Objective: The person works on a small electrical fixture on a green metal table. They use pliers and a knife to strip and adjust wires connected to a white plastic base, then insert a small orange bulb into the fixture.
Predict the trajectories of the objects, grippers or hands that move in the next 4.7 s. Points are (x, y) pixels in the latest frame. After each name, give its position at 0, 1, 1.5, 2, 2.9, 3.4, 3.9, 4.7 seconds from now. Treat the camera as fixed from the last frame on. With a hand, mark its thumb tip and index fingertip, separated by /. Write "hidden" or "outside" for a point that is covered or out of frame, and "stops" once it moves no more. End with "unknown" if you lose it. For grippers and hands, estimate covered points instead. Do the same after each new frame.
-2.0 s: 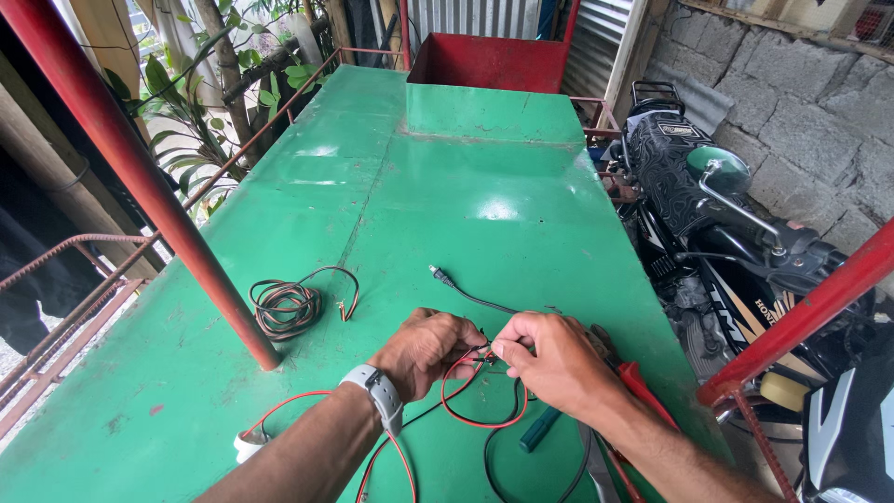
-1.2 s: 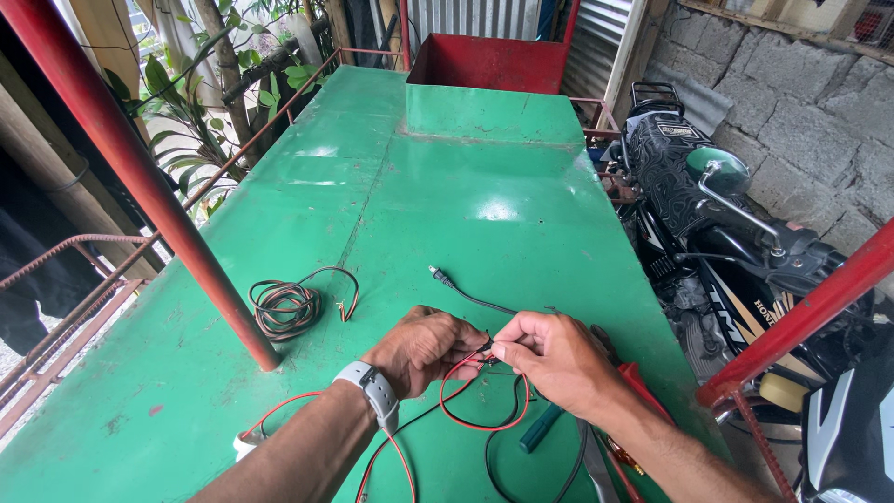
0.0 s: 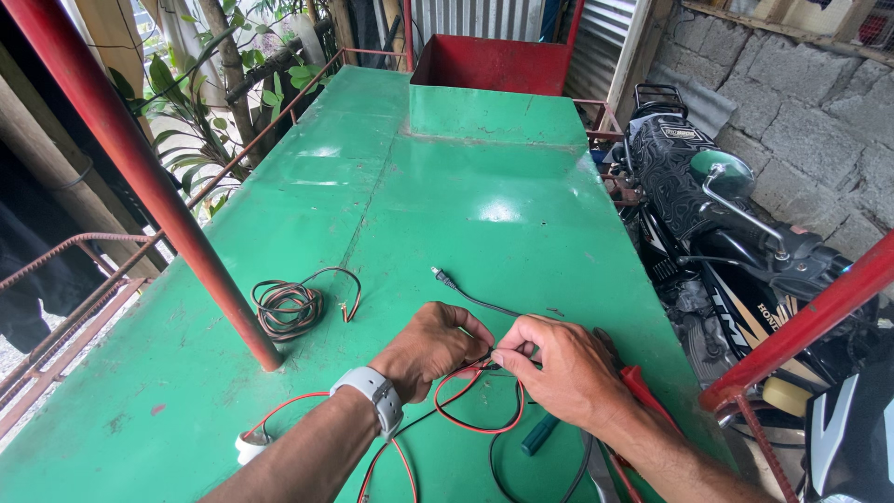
black power cord with plug: (494, 454) (494, 459) (495, 455) (488, 449) (484, 446) (484, 446) (486, 448) (540, 306)
red and black wire: (439, 405) (437, 405) (438, 405) (437, 401) (445, 400) (441, 402) (440, 404) (461, 391)
left hand: (482, 351)/(487, 345) (497, 357)/(483, 357) (492, 333)/(495, 346) (494, 352)/(477, 350) (476, 331)/(479, 339) (496, 334)/(484, 343) (497, 338)/(486, 348) (461, 281)/(460, 290)
right hand: (500, 356)/(506, 351) (506, 355)/(516, 353) (521, 326)/(508, 332) (508, 337)/(503, 343) (503, 335)/(495, 339) (499, 349)/(497, 347) (502, 346)/(502, 345) (533, 335)/(527, 337)

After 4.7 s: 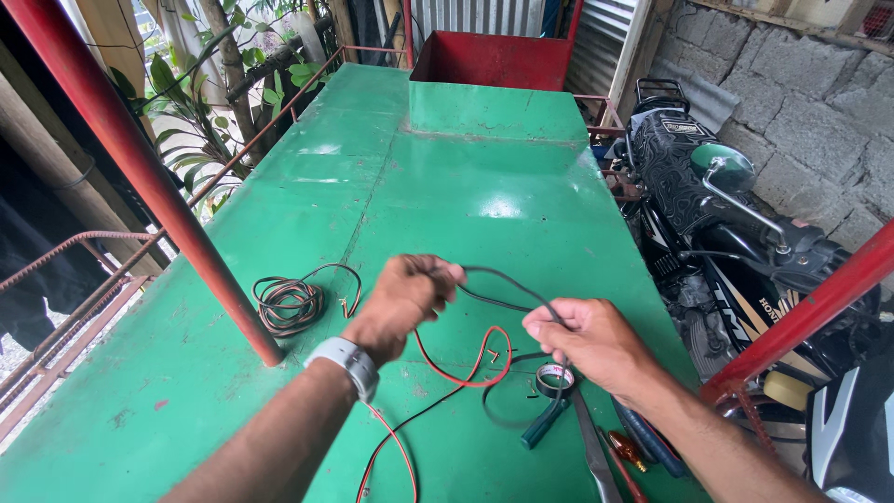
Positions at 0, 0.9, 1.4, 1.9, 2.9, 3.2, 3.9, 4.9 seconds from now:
black power cord with plug: (538, 299) (558, 239) (542, 250) (541, 268) (551, 287) stops
red and black wire: (461, 384) (430, 361) (427, 375) (423, 380) (417, 390) (403, 374) (443, 462) (455, 450)
white plastic bulb socket: (249, 438) (249, 438) (249, 438) (249, 438) (249, 438) (302, 409) (426, 340) (452, 369)
left hand: (460, 276)/(459, 284) (389, 298)/(393, 300) (401, 336)/(385, 335) (359, 322)/(353, 315) (386, 417)/(375, 409) (408, 344)/(401, 345) (475, 385)/(468, 398) (427, 373)/(443, 379)
right hand: (532, 328)/(527, 330) (596, 283)/(607, 283) (562, 289)/(556, 291) (558, 295)/(557, 298) (548, 326)/(538, 307) (559, 318)/(551, 318) (488, 376)/(481, 371) (604, 429)/(593, 414)

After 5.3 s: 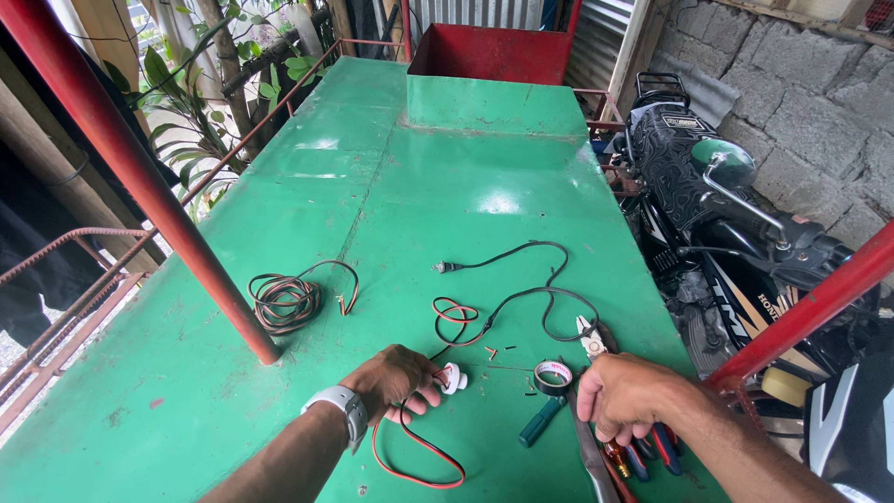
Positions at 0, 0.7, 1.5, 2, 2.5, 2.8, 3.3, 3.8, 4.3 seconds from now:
red and black wire: (450, 458) (471, 453) (484, 455) (485, 459) (489, 458) (496, 458) (406, 407) stops
white plastic bulb socket: (451, 377) (453, 375) (459, 366) (456, 366) (456, 364) (453, 365) (470, 365) (490, 364) hidden
small orange bulb: (615, 456) (615, 456) (615, 456) (615, 441) (616, 427) (622, 411) (554, 406) (547, 406) (515, 399)
left hand: (428, 374)/(443, 381) (448, 381)/(446, 388) (453, 384)/(450, 374) (451, 385)/(450, 378) (450, 383)/(447, 376) (453, 391)/(436, 372) (521, 411)/(519, 360) (532, 408)/(541, 389) (498, 407)/(505, 378)
right hand: (607, 438)/(589, 420) (609, 449)/(584, 423) (610, 452)/(586, 422) (615, 460)/(589, 431) (610, 446)/(593, 416) (606, 420)/(604, 406) (563, 390)/(552, 384) (577, 394)/(568, 390) (589, 484)/(595, 432)

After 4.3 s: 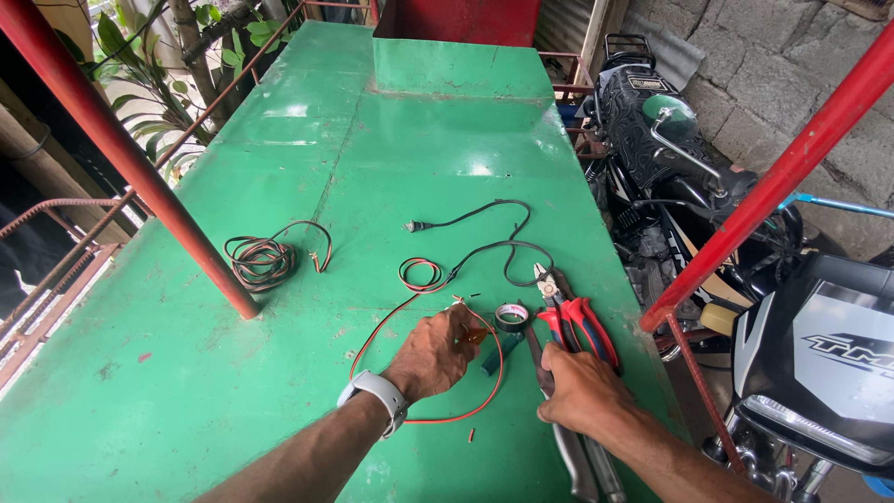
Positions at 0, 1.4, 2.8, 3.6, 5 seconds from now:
small orange bulb: (474, 335) (466, 306) (476, 304) (469, 301) (456, 333)
silver knife: (546, 387) (577, 324) (519, 287) (500, 295) (466, 323)
left hand: (464, 351)/(471, 325) (468, 323)/(463, 311) (469, 292)/(483, 300) (464, 308)/(470, 304) (454, 335)/(463, 340)
right hand: (546, 415)/(553, 371) (602, 328)/(609, 342) (488, 293)/(491, 304) (492, 298)/(484, 315) (463, 335)/(472, 342)

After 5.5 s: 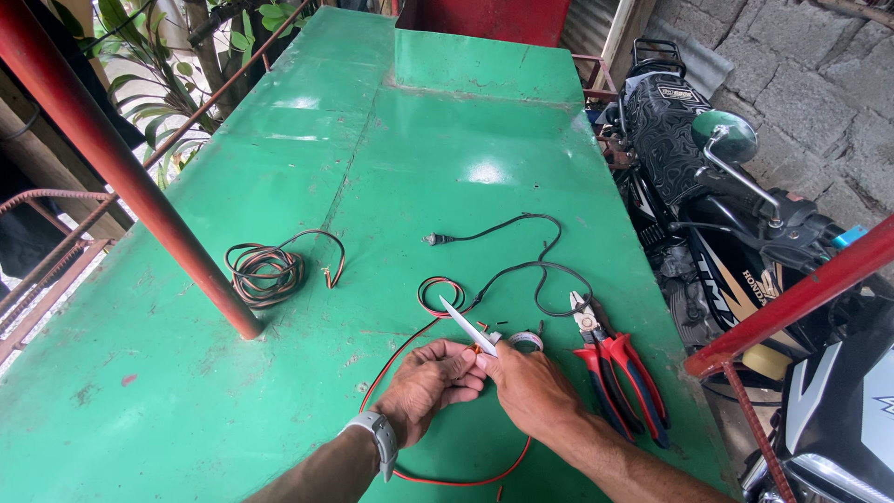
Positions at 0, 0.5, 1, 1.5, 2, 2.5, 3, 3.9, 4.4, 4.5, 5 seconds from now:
small orange bulb: (475, 351) (472, 352) (473, 351) (473, 355) (473, 355) (472, 352) (468, 355) (461, 360) (459, 362) (459, 362) hidden
silver knife: (479, 337) (475, 340) (478, 339) (474, 341) (476, 341) (478, 340) (476, 345) (469, 351) stops
right hand: (482, 356)/(494, 361) (479, 357)/(496, 362) (479, 357)/(496, 365) (480, 360)/(495, 365) (478, 357)/(492, 364) (480, 358)/(491, 357) (483, 369)/(494, 387) (473, 371)/(481, 371) (470, 366)/(476, 383) (472, 368)/(476, 386) (469, 367)/(478, 378)

